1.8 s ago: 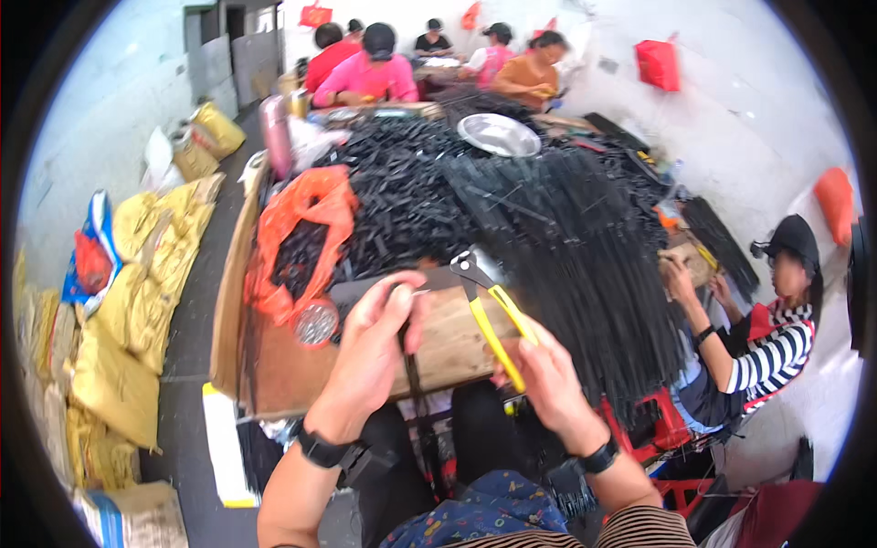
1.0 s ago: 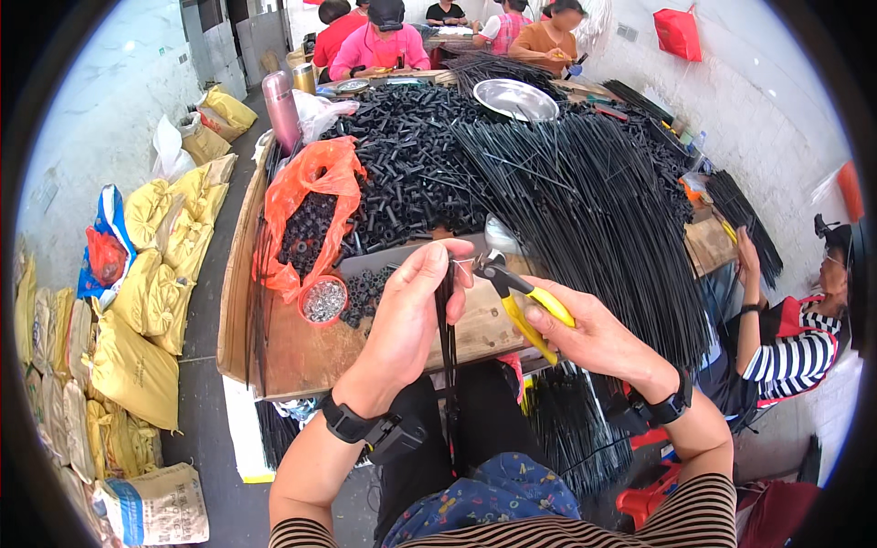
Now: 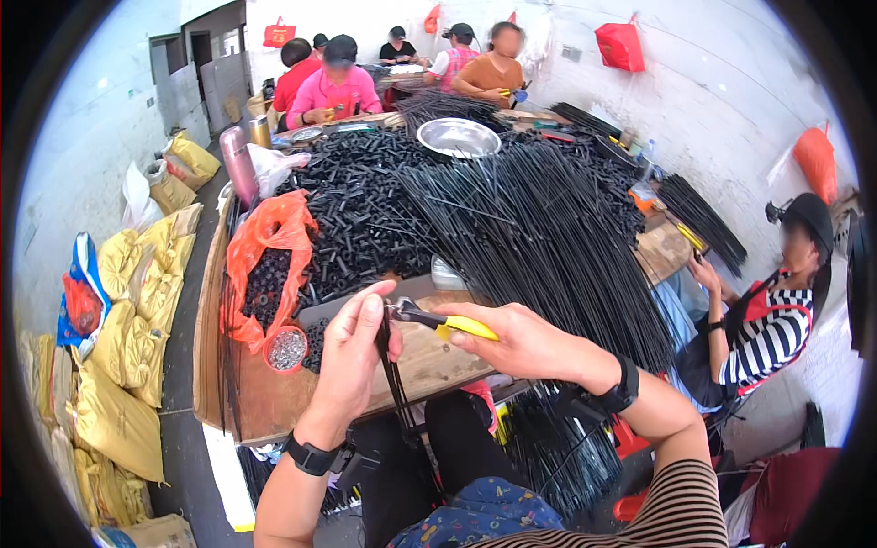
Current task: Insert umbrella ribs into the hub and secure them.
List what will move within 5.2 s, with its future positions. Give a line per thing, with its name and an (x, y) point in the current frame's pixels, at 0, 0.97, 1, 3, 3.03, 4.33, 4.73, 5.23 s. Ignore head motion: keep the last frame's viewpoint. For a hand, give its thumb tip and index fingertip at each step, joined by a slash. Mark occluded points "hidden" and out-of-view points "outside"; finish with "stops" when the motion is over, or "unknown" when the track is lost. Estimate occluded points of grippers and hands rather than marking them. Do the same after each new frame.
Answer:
yellow-handled pliers: (441, 323) (427, 332) (424, 327) (409, 348) (407, 348) (274, 321) (309, 300) (342, 271)
black umbrella rib bundle with hub: (395, 381) (375, 390) (373, 389) (363, 395) (362, 398) (283, 432) (299, 406) (339, 384)
left hand: (372, 297)/(397, 290) (357, 297)/(383, 295) (354, 296)/(379, 293) (344, 305)/(369, 310) (337, 306)/(363, 311) (220, 358)/(247, 350) (252, 333)/(277, 325) (301, 306)/(325, 300)
right hand: (460, 337)/(440, 298) (462, 377)/(446, 330) (464, 365)/(447, 305) (428, 362)/(422, 401) (426, 364)/(420, 399) (298, 338)/(295, 323) (293, 326)/(293, 319) (337, 306)/(346, 289)

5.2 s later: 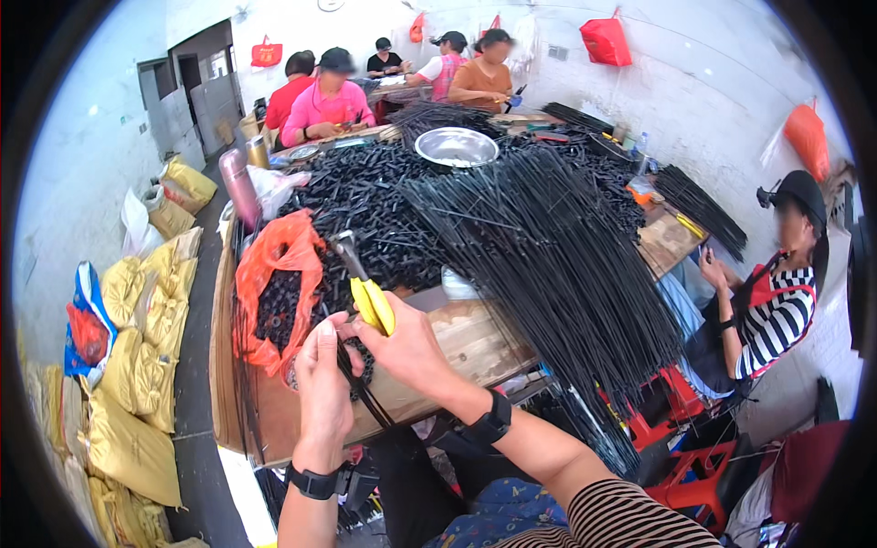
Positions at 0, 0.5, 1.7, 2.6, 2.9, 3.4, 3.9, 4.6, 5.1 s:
yellow-handled pliers: (364, 285) (381, 327) (306, 375) (337, 443) (330, 450) (353, 442) (345, 425) (384, 397) (390, 366)
black umbrella rib bundle with hub: (367, 397) (388, 400) (402, 402) (393, 405) (395, 403) (394, 404) (390, 400) hidden hidden
left hand: (326, 322)/(349, 315) (348, 313)/(369, 312) (379, 305)/(402, 294) (353, 308)/(388, 319) (359, 308)/(389, 321) (347, 306)/(380, 317) (349, 309)/(382, 317) (275, 523)/(294, 516) (282, 512)/(280, 514)
right hand: (362, 320)/(369, 302) (395, 330)/(389, 304) (397, 310)/(395, 293) (441, 343)/(442, 353) (440, 335)/(444, 340) (439, 339)/(445, 344) (437, 337)/(449, 326) (456, 344)/(466, 315) (460, 359)/(475, 351)

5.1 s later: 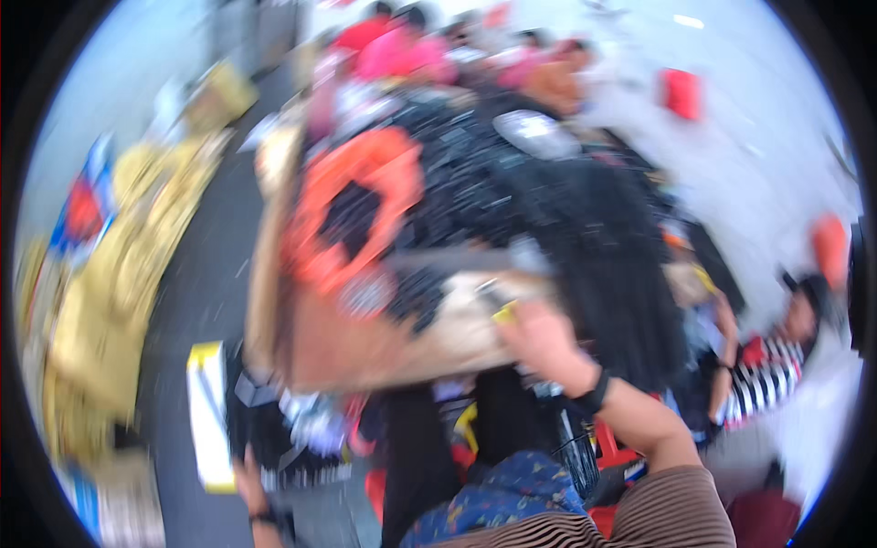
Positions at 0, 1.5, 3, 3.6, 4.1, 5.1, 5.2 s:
yellow-handled pliers: (502, 307) (564, 329) stops
bundle of loose black umbrella ribs: hidden (560, 256) (527, 298) (527, 296) (516, 299) (507, 283) (505, 273)
left hand: (251, 449)/(246, 450) (361, 416)/(356, 402) (536, 287)/(537, 287) (541, 281)/(540, 286) (522, 267)/(529, 282) (511, 242)/(523, 264) (511, 228)/(523, 250)
right hand: (509, 326)/(522, 323) (565, 271)/(573, 267) (575, 248)/(582, 257) (533, 242)/(529, 257) (514, 278)/(522, 266) (554, 279)/(553, 271) (553, 278)/(551, 270)

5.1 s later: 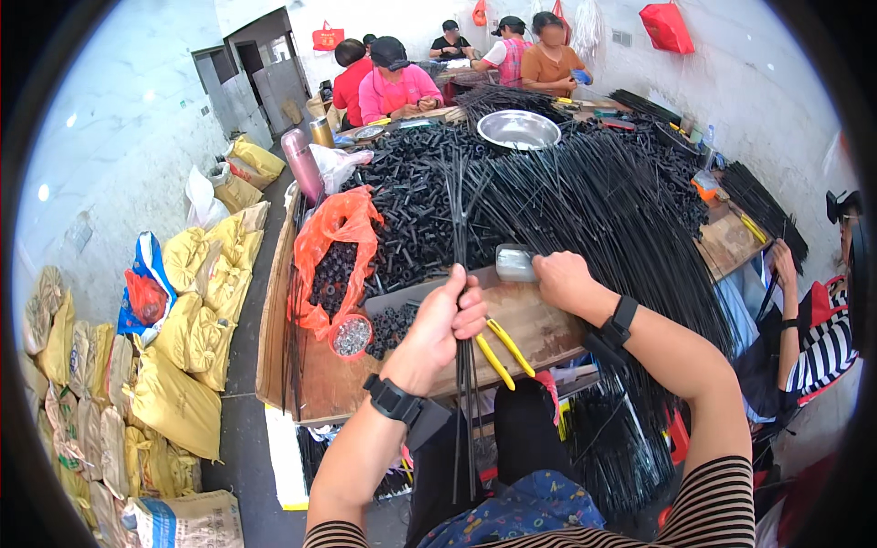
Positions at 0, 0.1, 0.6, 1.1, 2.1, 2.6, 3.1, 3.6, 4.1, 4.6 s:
yellow-handled pliers: (499, 344) (499, 344) (499, 344) (499, 344) (514, 347) (529, 340) stops
bundle of loose black umbrella ribs: (462, 304) (452, 296) (473, 305) (404, 302) (459, 219) (484, 177) (494, 220) (491, 236) (487, 253) (481, 258)
left hand: (457, 263)/(474, 281) (448, 251)/(465, 269) (475, 268)/(487, 288) (402, 258)/(422, 278) (465, 226)/(485, 247) (496, 197)/(500, 210) (501, 226)/(516, 226) (484, 205)/(506, 212) (454, 229)/(474, 227) (461, 227)/(475, 217)
right hand: (547, 279)/(545, 271) (546, 278)/(543, 270) (535, 267)/(538, 254) (527, 256)/(540, 258) (508, 344)/(526, 325) (499, 306)/(497, 270) (493, 274)/(490, 265) (511, 272)/(497, 287) (550, 243)/(534, 245) (520, 274)/(505, 276)

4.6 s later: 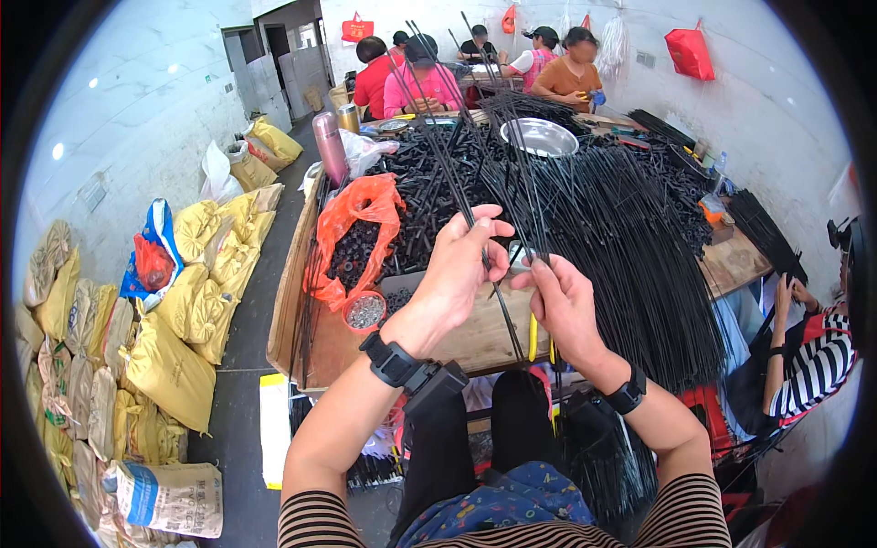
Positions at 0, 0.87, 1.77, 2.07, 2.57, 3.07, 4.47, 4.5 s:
bundle of loose black umbrella ribs: (504, 247) (506, 245) (505, 255) (503, 252) (474, 268) (464, 255) (470, 291) (469, 291)
left hand: (489, 216)/(501, 210) (511, 207)/(510, 215) (530, 239)/(518, 237) (529, 235)/(515, 231) (489, 241)/(494, 231) (471, 235)/(479, 230) (480, 268)/(508, 276) (481, 270)/(510, 276)
right hand: (538, 265)/(524, 266) (540, 274)/(523, 279) (539, 261)/(522, 282) (539, 252)/(533, 268) (620, 87)/(602, 95) (579, 169)/(578, 190) (487, 269)/(449, 235) (490, 272)/(450, 241)

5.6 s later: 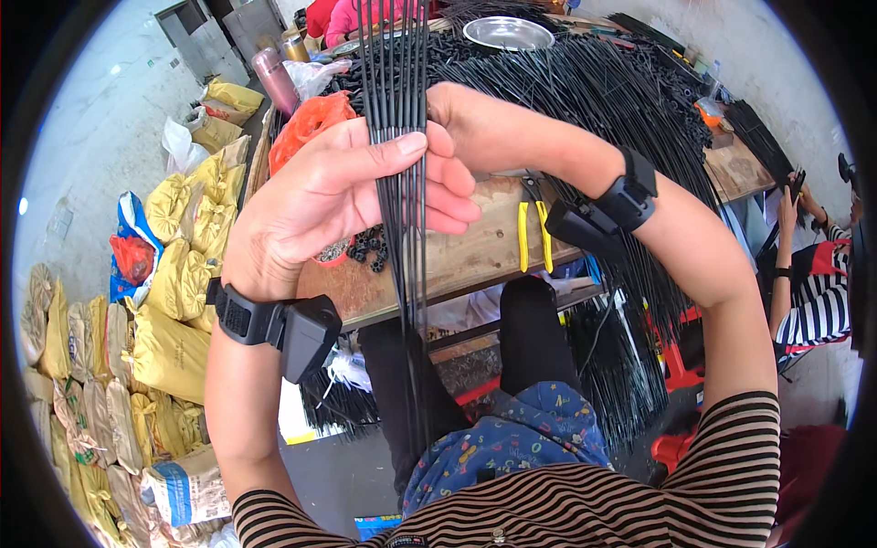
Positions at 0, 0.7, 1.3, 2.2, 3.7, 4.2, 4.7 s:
bundle of loose black umbrella ribs: (403, 185) (458, 260) (461, 268) (455, 252) (438, 220) stops
left hand: (407, 125)/(448, 139) (473, 304)/(487, 309) (449, 333)/(448, 329) (476, 305)/(467, 243) unknown
right hand: (412, 156)/(404, 156) (444, 157)/(439, 150) (456, 212)/(472, 211) (759, 417)/(748, 186) (837, 349)/(846, 216) unknown

